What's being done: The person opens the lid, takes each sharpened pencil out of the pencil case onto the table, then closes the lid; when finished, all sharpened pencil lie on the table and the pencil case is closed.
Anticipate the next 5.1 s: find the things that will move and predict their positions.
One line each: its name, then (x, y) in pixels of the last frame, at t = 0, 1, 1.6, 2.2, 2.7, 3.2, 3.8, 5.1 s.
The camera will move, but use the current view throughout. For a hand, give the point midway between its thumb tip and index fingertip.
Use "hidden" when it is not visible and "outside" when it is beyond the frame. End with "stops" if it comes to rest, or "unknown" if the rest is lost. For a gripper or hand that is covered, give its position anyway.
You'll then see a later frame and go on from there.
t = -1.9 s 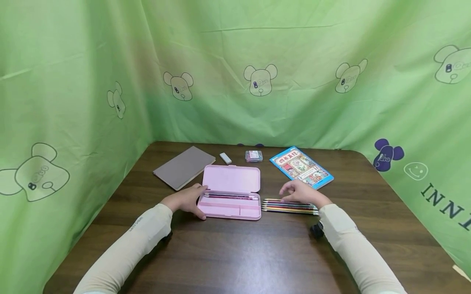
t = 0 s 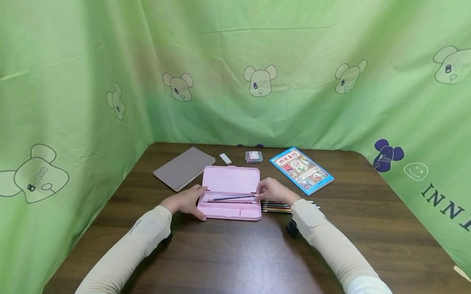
dark navy pencil: (235, 198) (287, 200) (290, 214) stops
right hand: (261, 199) (315, 207) (321, 217) (321, 217) (307, 210) (285, 205) (259, 203) (263, 202)

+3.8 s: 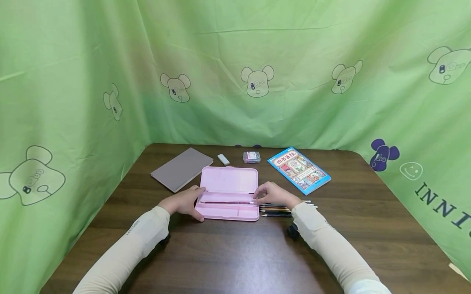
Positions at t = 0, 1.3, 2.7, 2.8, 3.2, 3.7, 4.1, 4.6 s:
pink patterned pencil: (228, 203) (234, 199) (289, 216) (290, 219) stops
right hand: (257, 203) (261, 202) (323, 222) (323, 224) (321, 224) (319, 217) (308, 211) (290, 205)

